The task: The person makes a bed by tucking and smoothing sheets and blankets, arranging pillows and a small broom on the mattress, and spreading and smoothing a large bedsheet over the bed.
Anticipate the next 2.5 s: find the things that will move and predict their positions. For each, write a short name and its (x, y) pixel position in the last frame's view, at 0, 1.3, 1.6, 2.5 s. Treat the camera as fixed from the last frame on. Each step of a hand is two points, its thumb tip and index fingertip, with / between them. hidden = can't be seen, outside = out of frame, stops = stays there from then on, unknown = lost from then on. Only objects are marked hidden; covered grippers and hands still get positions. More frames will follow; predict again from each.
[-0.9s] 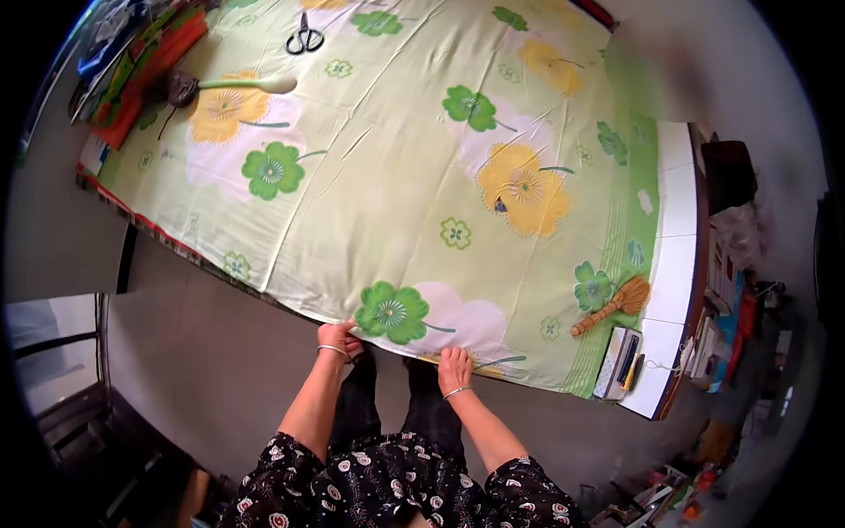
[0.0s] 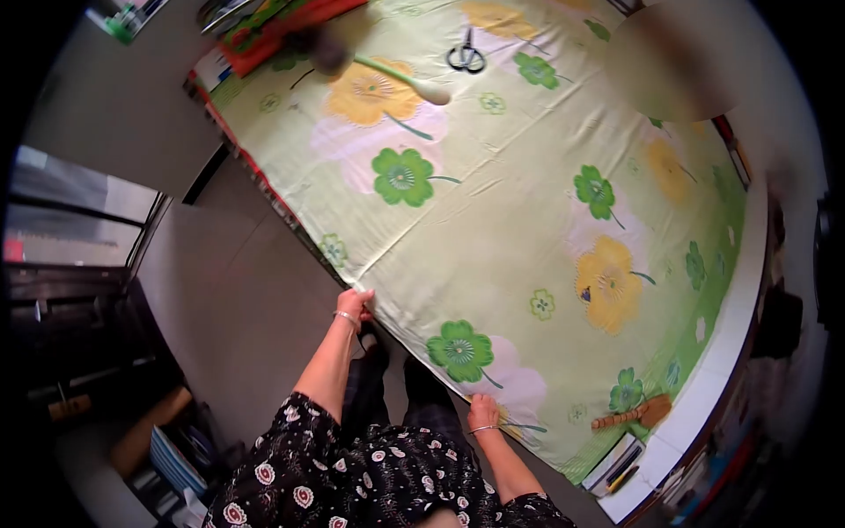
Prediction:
green floral bedsheet: (488, 224) (424, 153) (431, 144) (363, 124)
left hand: (372, 294)/(368, 295) (304, 219)/(301, 226) (293, 215)/(293, 217) (275, 182)/(266, 185)
right hand: (475, 407)/(474, 403) (372, 311)/(379, 311) (370, 262)/(373, 263) (297, 222)/(301, 222)

